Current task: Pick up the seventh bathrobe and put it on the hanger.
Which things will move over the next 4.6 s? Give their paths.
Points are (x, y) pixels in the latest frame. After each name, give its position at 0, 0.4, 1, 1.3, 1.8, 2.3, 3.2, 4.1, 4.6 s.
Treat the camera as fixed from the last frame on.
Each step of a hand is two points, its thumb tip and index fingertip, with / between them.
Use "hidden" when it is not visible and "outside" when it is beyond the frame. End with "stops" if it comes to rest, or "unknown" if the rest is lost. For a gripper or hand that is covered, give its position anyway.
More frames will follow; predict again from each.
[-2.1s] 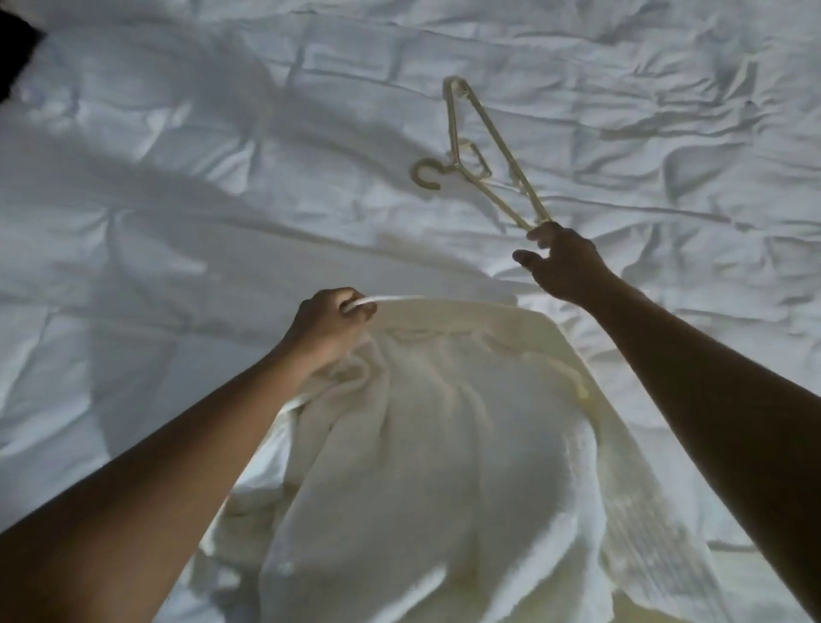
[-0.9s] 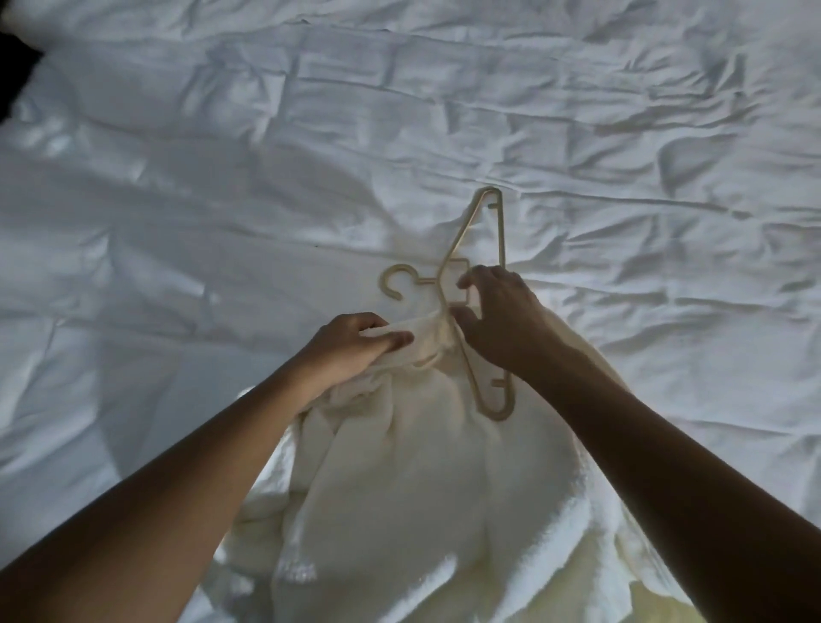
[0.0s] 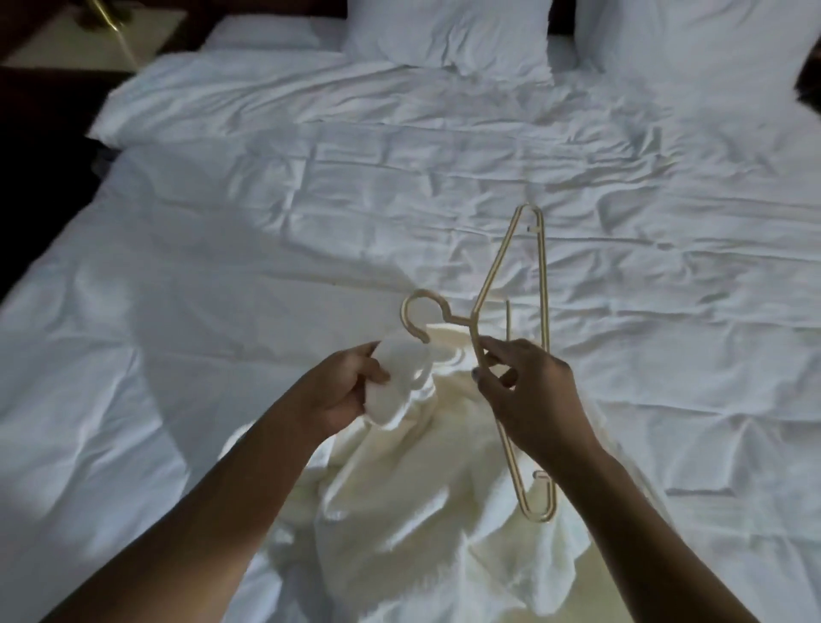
white bathrobe: (436, 488) (451, 549) (466, 613) (457, 607) (461, 592) (462, 599) (469, 610) outside outside
beige plastic hanger: (511, 337) (551, 464) (535, 530) (540, 532) (534, 527) (529, 519) (494, 492) (521, 498) (587, 393)
left hand: (385, 379)/(406, 354) (393, 442)/(412, 406) (446, 473)/(449, 443) (445, 457)/(431, 429) (473, 467)/(454, 429) (460, 483)/(463, 431) (383, 500)/(349, 503) (456, 502)/(433, 474) (514, 378)/(391, 392)
right hand: (478, 370)/(472, 343) (495, 485)/(499, 454) (468, 539)/(469, 527) (476, 552)/(478, 529) (473, 530)/(477, 513) (474, 565)/(476, 517) (518, 471)/(541, 461) (556, 485)/(555, 474) (752, 414)/(815, 392)

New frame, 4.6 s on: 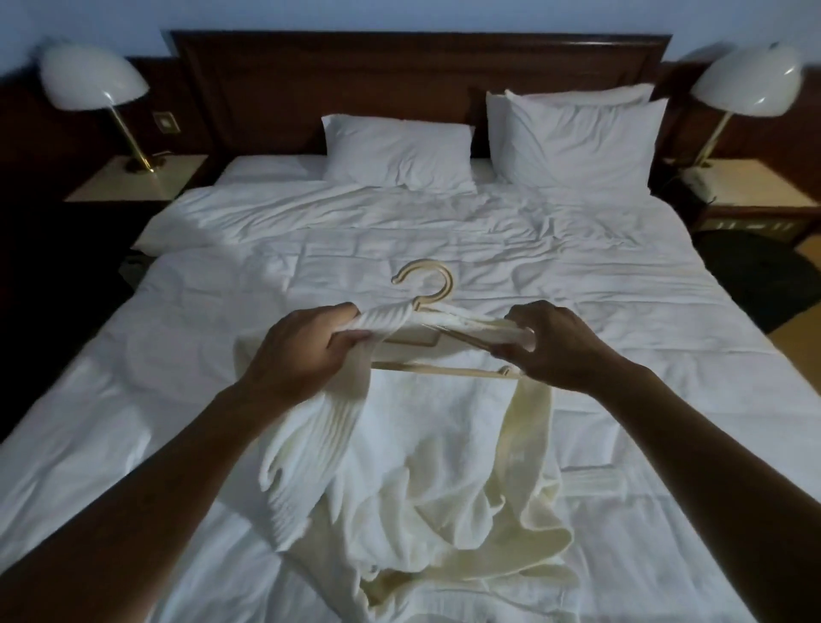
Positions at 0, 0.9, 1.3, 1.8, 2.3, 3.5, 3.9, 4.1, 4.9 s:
white bathrobe: (430, 462) (509, 89) (529, 75) (463, 193) (437, 265) (577, 403) hidden hidden hidden
beige plastic hanger: (413, 342) outside outside outside outside hidden hidden hidden hidden

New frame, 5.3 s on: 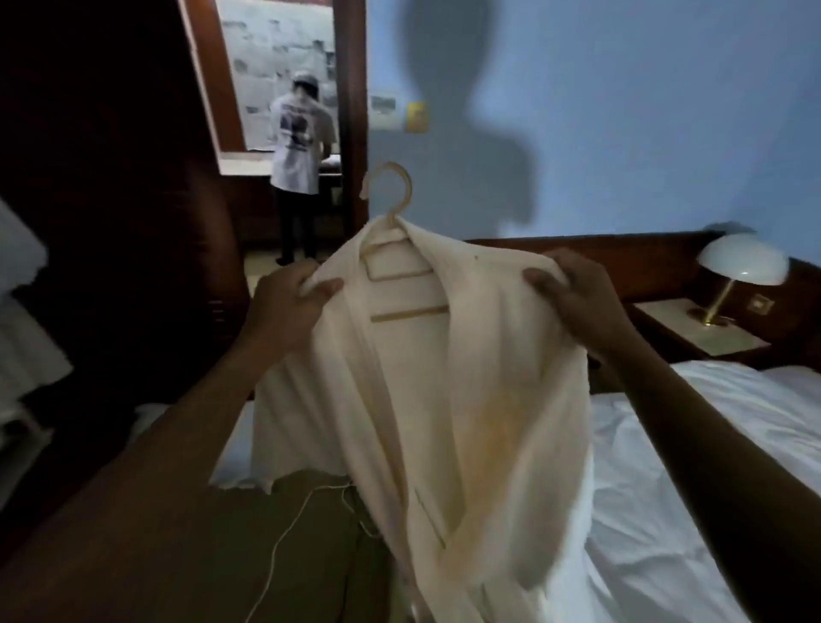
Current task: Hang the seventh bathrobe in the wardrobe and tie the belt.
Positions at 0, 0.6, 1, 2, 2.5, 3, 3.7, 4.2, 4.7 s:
white bathrobe: (430, 417) (167, 359) (18, 314) outside outside outside outside outside outside
beige plastic hanger: (399, 274) (91, 226) outside outside outside outside outside outside outside
left hand: (342, 276)/(331, 282) (11, 239)/outside outside outside outside outside outside outside outside
right hand: (527, 267)/(528, 268) (220, 198)/(224, 198) (79, 176)/(82, 173) outside outside outside outside outside outside

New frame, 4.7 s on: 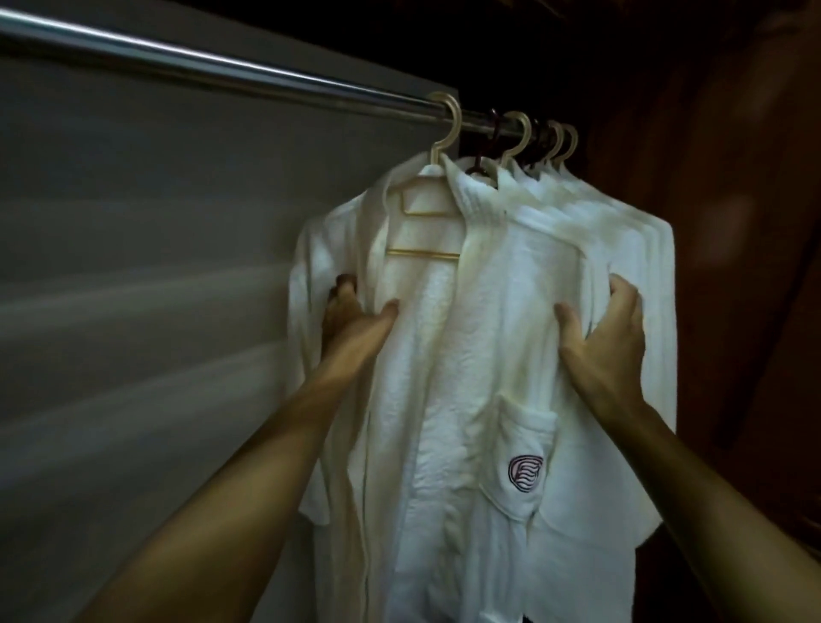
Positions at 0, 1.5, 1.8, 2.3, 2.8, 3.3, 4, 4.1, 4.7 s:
white bathrobe: (443, 398) (447, 408) (440, 411) (441, 418) (443, 419) (460, 429) (456, 451) (449, 439) (429, 410)
left hand: (392, 300)/(356, 284) (499, 401)/(495, 412) (483, 465)/(490, 438) (481, 505)/(480, 489) (472, 549)/(482, 545) (445, 485)/(424, 487) outside outside/(473, 594) (338, 391)/(339, 390)
right hand: (558, 305)/(602, 276) (567, 350)/(586, 335) (603, 436)/(608, 420) (613, 619)/(635, 618) (520, 518)/(549, 484) (623, 492)/(616, 482) (511, 552)/(534, 512) (468, 538)/(519, 476) (500, 445)/(505, 388)

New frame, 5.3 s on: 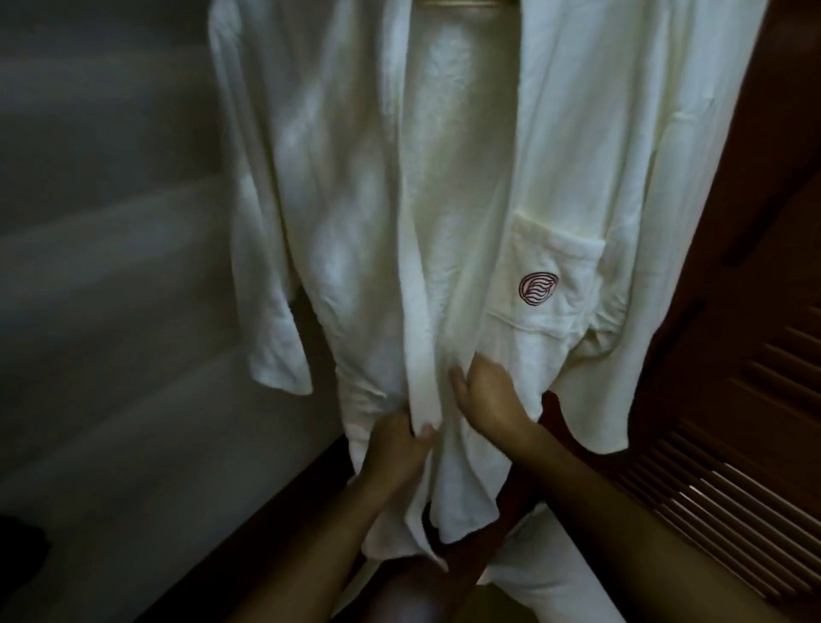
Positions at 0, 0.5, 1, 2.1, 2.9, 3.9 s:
white bathrobe: (436, 257) (440, 264) (441, 259) (459, 262) (452, 269) (451, 267)
white bathrobe belt: (359, 584) (359, 584) (359, 584) hidden (495, 434) (544, 425)
left hand: (428, 422)/(429, 418) (475, 433)/(414, 378) (442, 377)/(388, 344) (562, 421)/(515, 383) (429, 399)/(430, 381) (459, 383)/(469, 395)
right hand: (454, 367)/(458, 359) (504, 467)/(465, 441) (487, 414)/(490, 392) (521, 442)/(504, 431) (492, 445)/(495, 408) (509, 418)/(548, 387)

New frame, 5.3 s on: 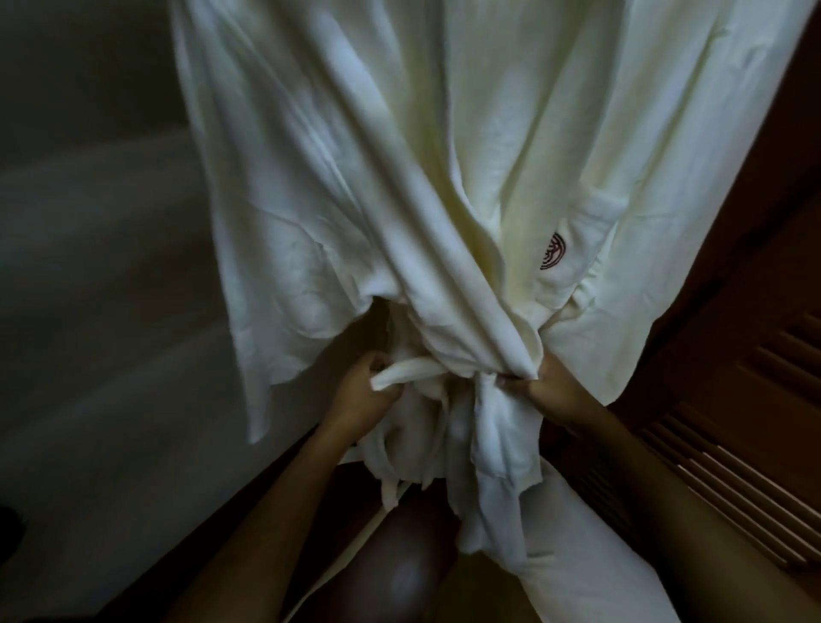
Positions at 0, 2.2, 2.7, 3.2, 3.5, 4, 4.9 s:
white bathrobe: (417, 238) (433, 286) stops
white bathrobe belt: (417, 371) (409, 534) (422, 490) (442, 459) (464, 470) (446, 442) (435, 491)
left hand: (401, 387)/(394, 374) (406, 565)/(425, 563) (434, 550)/(430, 556) (467, 566)/(459, 528) (464, 550)/(460, 539) (370, 514)/(384, 512) (395, 517)/(409, 517)
right hand: (504, 387)/(502, 356) (482, 530)/(517, 438) (410, 502)/(435, 538) (438, 479)/(433, 485) (456, 482)/(469, 468) (485, 472)/(486, 442) (462, 511)/(453, 531)

